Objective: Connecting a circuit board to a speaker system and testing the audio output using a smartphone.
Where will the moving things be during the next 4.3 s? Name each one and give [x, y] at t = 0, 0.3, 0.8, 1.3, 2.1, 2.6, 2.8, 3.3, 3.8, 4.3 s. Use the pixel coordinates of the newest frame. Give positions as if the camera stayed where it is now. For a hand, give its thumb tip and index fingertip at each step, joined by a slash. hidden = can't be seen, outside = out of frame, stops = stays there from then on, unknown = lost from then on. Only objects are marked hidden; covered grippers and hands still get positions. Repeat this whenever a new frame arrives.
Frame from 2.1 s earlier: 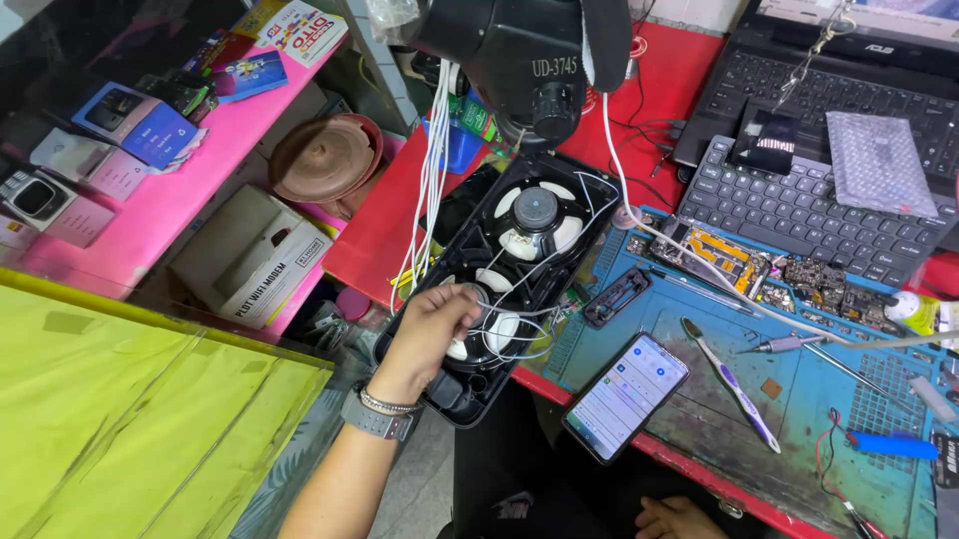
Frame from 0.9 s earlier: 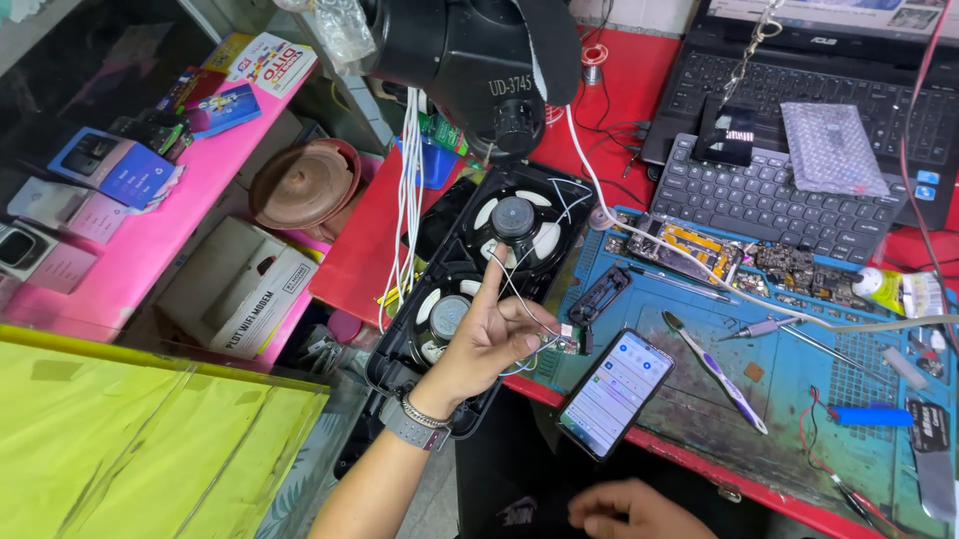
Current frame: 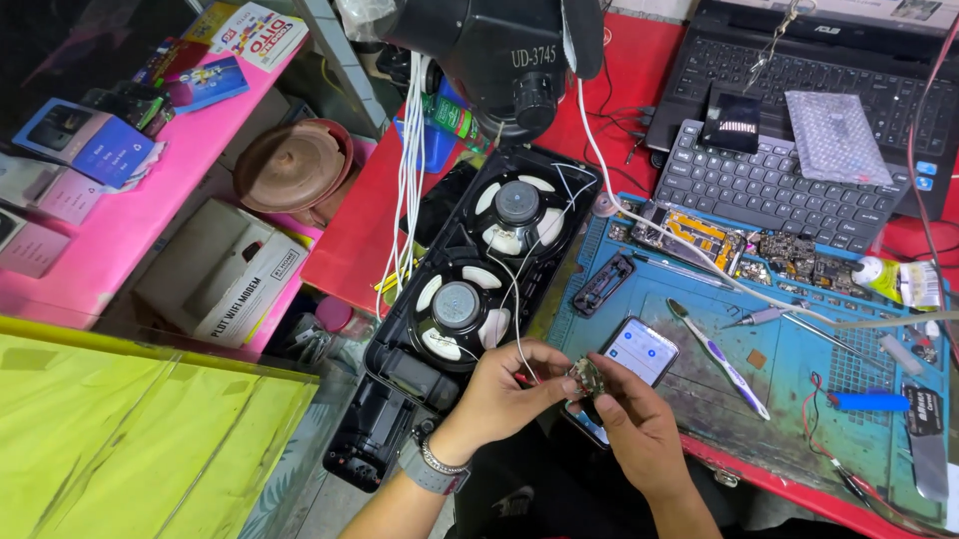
small green circuit board: [586, 377] [586, 389] [598, 394] [606, 387] [604, 394] [612, 393] [610, 396] [599, 403] stops
thin white and blue speaker wires: [520, 344] [540, 347] [548, 348] [554, 350] [553, 350] [555, 346] [556, 344] [560, 347] stops
left hand: [571, 384]/[568, 367] [570, 386]/[575, 380] [579, 391]/[574, 392] [583, 392]/[580, 388] [582, 395]/[585, 392] [589, 386]/[586, 382] [589, 389]/[590, 388] [582, 397]/[576, 395] [584, 392]/[580, 387] [582, 389]/[568, 402]
right hand: [601, 397]/[591, 357] [593, 412]/[587, 364] [609, 406]/[589, 374] [618, 398]/[596, 367] [617, 408]/[595, 373] [625, 408]/[605, 372] [623, 411]/[603, 375] [609, 421]/[597, 382] [609, 419]/[599, 381] [601, 420]/[595, 381]

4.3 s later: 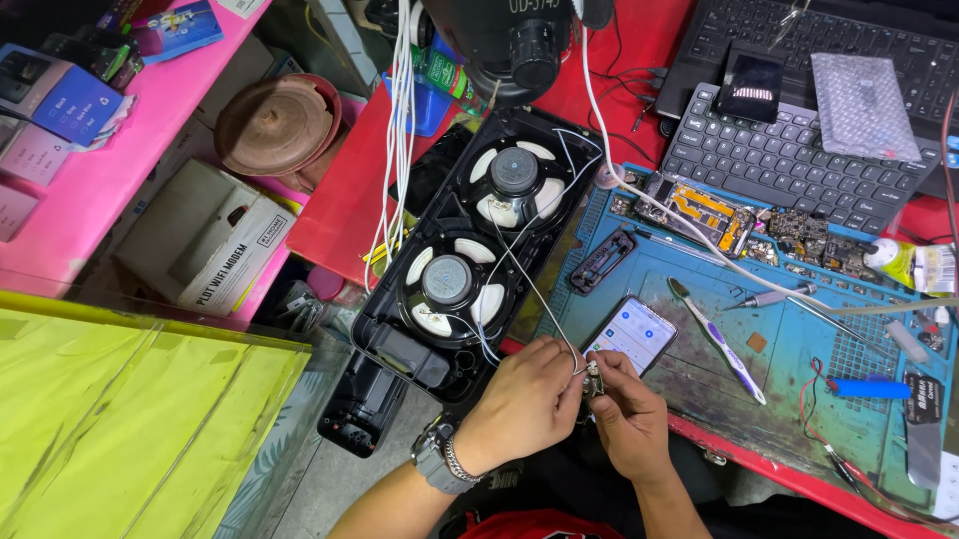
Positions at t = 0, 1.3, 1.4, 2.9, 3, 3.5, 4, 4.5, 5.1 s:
thin white and blue speaker wires: [562, 332] [551, 330] [538, 331] [558, 338] [558, 338] [553, 337] [543, 337] [536, 335] [546, 337]
left hand: [581, 372]/[566, 385] [582, 375]/[589, 358] [579, 366]/[584, 361] [595, 395]/[603, 358] [595, 381]/[601, 357] [589, 378]/[591, 371] [584, 378]/[591, 368] [593, 386]/[599, 368] [584, 379]/[592, 369]
right hand: [599, 402]/[594, 361] [618, 391]/[605, 354] [623, 391]/[615, 355] [629, 391]/[617, 360] [629, 389]/[619, 359] [626, 391]/[609, 359] stops

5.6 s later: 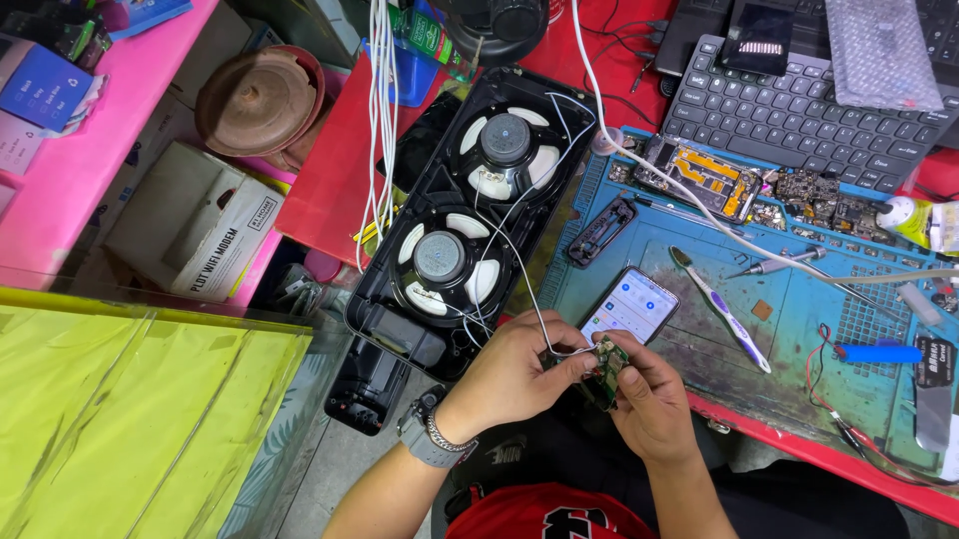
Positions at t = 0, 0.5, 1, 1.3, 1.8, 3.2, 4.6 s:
left hand: [593, 360]/[589, 352] [584, 357]/[590, 345] [586, 346]/[594, 335] [587, 357]/[593, 354] [578, 359]/[575, 351] [581, 358]/[584, 338] [583, 362]/[595, 334]

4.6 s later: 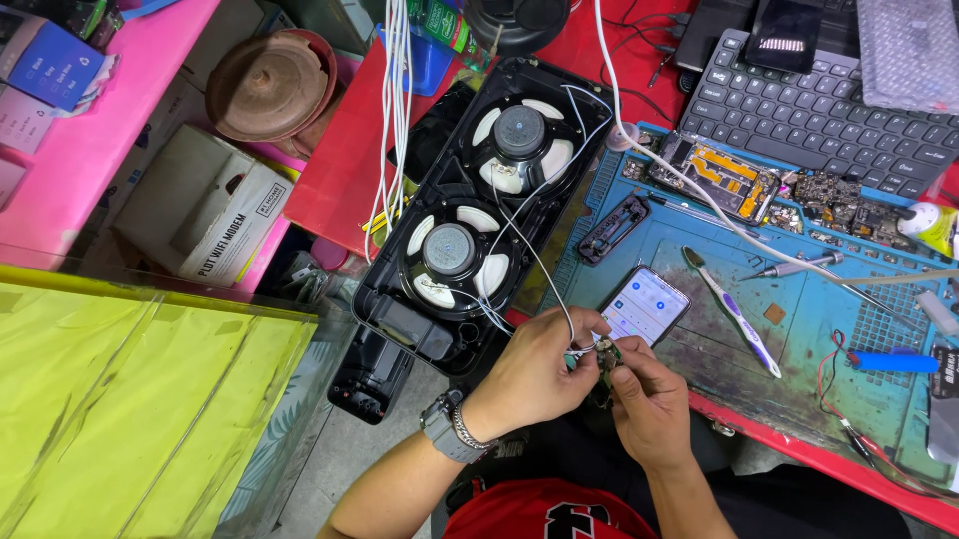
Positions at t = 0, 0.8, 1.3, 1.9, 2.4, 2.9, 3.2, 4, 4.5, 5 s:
small green circuit board: [607, 362] [614, 361] [617, 361] [622, 370] [615, 367] [614, 371] [615, 369] [615, 371] [607, 387] [604, 407]
thin white and blue speaker wires: [562, 305] [556, 312] [566, 317] [562, 323] [560, 321] [561, 322] [564, 319] [568, 313] [537, 331] [536, 343]
left hand: [590, 360]/[603, 331] [584, 361]/[587, 341] [592, 368]/[600, 353] [592, 377]/[604, 361] [589, 368]/[594, 355] [594, 371]/[601, 368] [598, 365]/[599, 361] [600, 366]/[602, 362] [526, 305]/[545, 323] [468, 324]/[461, 310]
right hand: [621, 372]/[606, 350] [635, 366]/[628, 341] [605, 368]/[603, 342] [605, 367]/[601, 353] [603, 366]/[602, 345] [599, 368]/[600, 350] [604, 372]/[612, 344] [600, 383]/[606, 345] [617, 395]/[606, 354] [621, 407]/[597, 373]

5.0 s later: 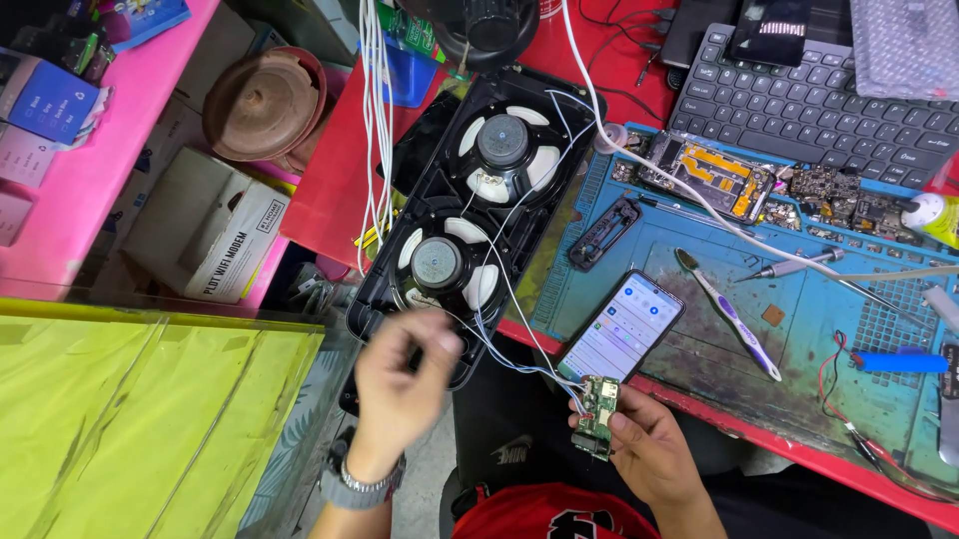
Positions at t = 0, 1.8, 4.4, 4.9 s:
white USB charging cable: hidden [341, 209] [295, 15] [285, 147]
left hand: [449, 340]/[443, 326] [353, 211]/[358, 223] [312, 37]/[308, 54] [294, 259]/[290, 280]
right hand: [613, 415]/[589, 381] [594, 409]/[591, 374] unknown

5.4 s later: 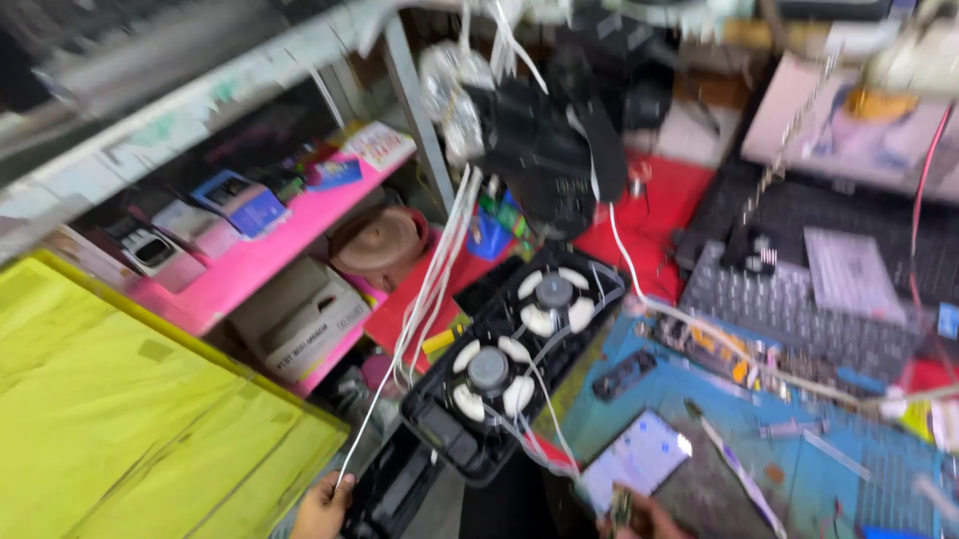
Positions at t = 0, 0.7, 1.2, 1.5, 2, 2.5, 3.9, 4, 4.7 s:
small green circuit board: [619, 511] [614, 482] [589, 508] [587, 508] [587, 507] [586, 511] stops
white USB charging cable: [396, 359] [415, 376] [460, 384] stops
left hand: [350, 475]/[355, 488] [437, 485]/[444, 491] [562, 506]/[565, 488] [555, 504]/[558, 487] [554, 503]/[557, 486] [553, 503]/[556, 486] [541, 499]/[545, 483] stops
right hand: [619, 529]/[621, 490] [611, 503]/[616, 454] [575, 533]/[600, 478] [574, 535]/[597, 479] [572, 529]/[598, 478] [568, 532]/[607, 484] outside/[597, 476] outside/[598, 474] outside/[599, 472]

